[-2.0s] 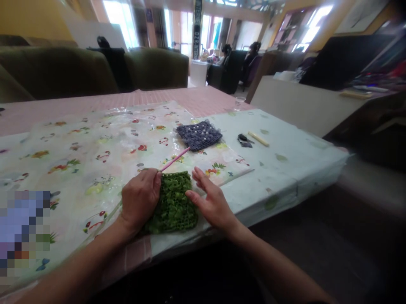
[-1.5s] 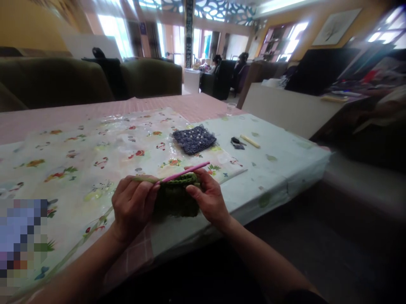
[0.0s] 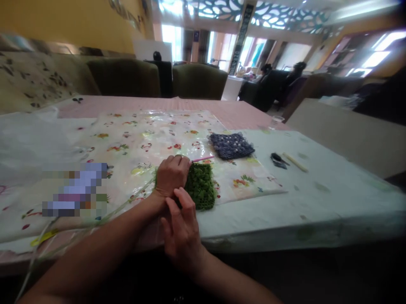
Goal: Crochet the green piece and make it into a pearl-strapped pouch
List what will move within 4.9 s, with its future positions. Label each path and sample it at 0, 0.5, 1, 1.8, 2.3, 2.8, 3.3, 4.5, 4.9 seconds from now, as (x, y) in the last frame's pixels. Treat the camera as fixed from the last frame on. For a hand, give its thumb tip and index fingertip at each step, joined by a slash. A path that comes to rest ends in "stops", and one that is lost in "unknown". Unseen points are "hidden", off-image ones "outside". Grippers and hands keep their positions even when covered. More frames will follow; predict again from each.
green crochet piece: (197, 186) (193, 185) (194, 182) (195, 179) (194, 177) (194, 174) (195, 192) (195, 202) (188, 200)
pink crochet hook: (202, 159) (197, 157) (198, 155) (198, 150) (197, 146) (198, 142) (220, 166) (221, 170) (222, 169)
left hand: (189, 162)/(185, 165) (187, 160)/(182, 164) (186, 158)/(182, 161) (183, 155)/(181, 158) (180, 153)/(179, 158) (179, 151)/(180, 155) (192, 161)/(192, 164) (196, 176)/(200, 155) (190, 174)/(198, 158)
right hand: (164, 226)/(162, 205) (160, 229)/(158, 205) (159, 225)/(159, 202) (156, 221)/(159, 197) unknown

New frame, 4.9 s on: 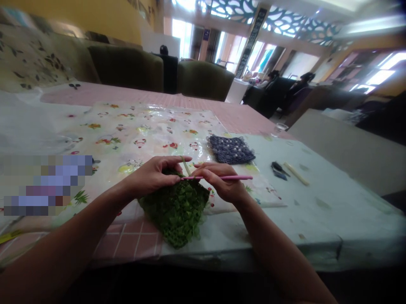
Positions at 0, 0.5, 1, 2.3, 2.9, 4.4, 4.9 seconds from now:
green crochet piece: (176, 209) (177, 205) (178, 202) (179, 210) (183, 213) (182, 222) (187, 203)
pink crochet hook: (219, 177) (219, 177) (215, 186) (214, 198) (218, 195) (215, 197) (226, 189)
left hand: (182, 179)/(193, 161) (179, 175)/(182, 173) (178, 173)/(188, 160) (187, 176)/(191, 155) (190, 179)/(195, 160) (197, 189)/(203, 171) (183, 178)/(192, 163)
right hand: (202, 171)/(192, 182) (202, 168)/(193, 181) (197, 172)/(197, 189) (193, 184)/(191, 182) (198, 179)/(196, 184) (193, 189)/(193, 186) (207, 179)/(200, 179)

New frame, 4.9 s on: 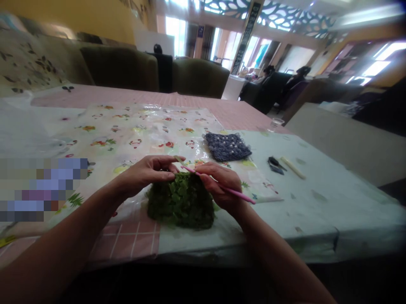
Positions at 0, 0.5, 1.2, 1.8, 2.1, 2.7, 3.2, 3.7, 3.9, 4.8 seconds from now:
green crochet piece: (181, 201) (175, 200) (179, 211) (176, 210) (182, 215) (179, 213) (172, 214) (182, 215) (182, 207) (180, 212)
pink crochet hook: (219, 185) (216, 185) (202, 204) (219, 189) (211, 196) (203, 203) (218, 188) (214, 191) (219, 187) (200, 205)
left hand: (177, 176)/(186, 161) (173, 169)/(181, 149) (188, 180)/(188, 158) (176, 173)/(182, 152) (186, 180)/(192, 160) (192, 182)/(194, 163) (177, 175)/(186, 158) (186, 185)/(194, 167) (182, 181)/(189, 165) (190, 179)/(190, 162)
right hand: (200, 176)/(193, 177) (197, 178)/(190, 182) (188, 181)/(190, 183) (196, 180)/(193, 185) (192, 183)/(192, 185) (188, 182)/(191, 188) (199, 180)/(200, 189) (195, 181)/(191, 177) (200, 180)/(193, 179) (188, 180)/(191, 185)

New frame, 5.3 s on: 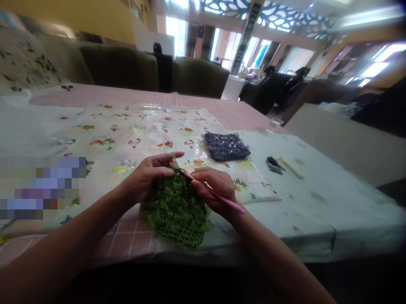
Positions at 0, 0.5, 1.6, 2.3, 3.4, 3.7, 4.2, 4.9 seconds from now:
green crochet piece: (174, 210) (178, 217) (172, 222) (172, 212) (173, 211) (173, 213) (174, 213) (174, 220)
pink crochet hook: (213, 191) (213, 195) (211, 201) (219, 190) (218, 191) (214, 193) (218, 190) (218, 191)
left hand: (177, 172)/(183, 154) (187, 181)/(191, 174) (181, 179)/(188, 153) (181, 176)/(183, 147) (183, 178)/(186, 173) (185, 178)/(187, 163) (184, 180)/(183, 175) (186, 184)/(187, 153)
right hand: (193, 182)/(191, 183) (195, 180)/(194, 183) (191, 188)/(191, 187) (200, 180)/(201, 187) (197, 182)/(199, 190) (194, 184)/(196, 190) (197, 181)/(199, 190) (196, 186)/(196, 191)

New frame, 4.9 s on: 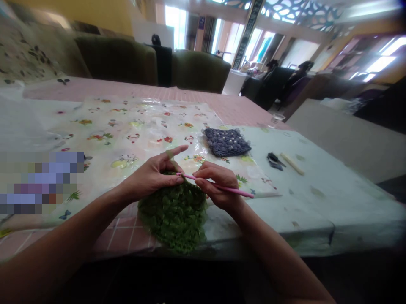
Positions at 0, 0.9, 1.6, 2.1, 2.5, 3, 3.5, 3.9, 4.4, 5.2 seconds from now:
green crochet piece: (173, 215) (171, 218) (175, 216) (170, 230) (166, 221) (169, 219) (167, 219) (167, 219) (171, 216) (168, 214)
pink crochet hook: (218, 186) (211, 192) (196, 201) (212, 205) (217, 189) (219, 180) (217, 185) (212, 191) (199, 205) (192, 202)
left hand: (185, 179)/(186, 147) (184, 183)/(185, 146) (187, 179)/(183, 144) (182, 185)/(195, 154) (174, 176)/(187, 150) (182, 183)/(192, 155) (181, 183)/(186, 147) (183, 183)/(183, 142) (185, 176)/(176, 141) (183, 178)/(174, 138)
right hand: (195, 181)/(195, 186) (185, 185)/(189, 190) (182, 179)/(188, 189) (191, 192)/(190, 187) (199, 179)/(200, 189) (202, 174)/(205, 186) (193, 179)/(198, 189) (188, 184)/(193, 190) (182, 186)/(184, 188) (179, 179)/(185, 188)

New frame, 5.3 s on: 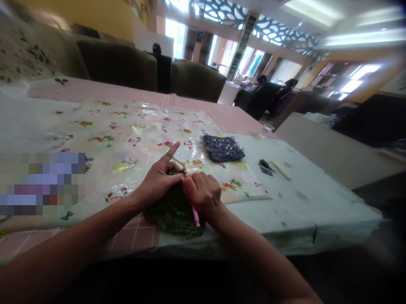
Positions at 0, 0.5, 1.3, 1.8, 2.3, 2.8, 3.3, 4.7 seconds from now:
green crochet piece: (174, 210) (173, 230) (171, 231) (173, 229) (180, 218) (178, 215) (181, 213) (182, 220)
pink crochet hook: (191, 201) (216, 203) (218, 206) (212, 202) (222, 196) (224, 195) (198, 204) (209, 197)
left hand: (187, 177)/(178, 144) (185, 186)/(194, 156) (183, 189)/(194, 158) (189, 196)/(200, 169) (185, 189)/(192, 183) (184, 182)/(193, 170) (187, 178)/(191, 161) (194, 182)/(192, 158)
right hand: (183, 179)/(186, 187) (197, 191)/(194, 191) (199, 196)/(197, 199) (194, 195)/(194, 193) (206, 188)/(197, 189) (203, 187)/(193, 188) (187, 180)/(191, 189) (191, 182)/(194, 191)

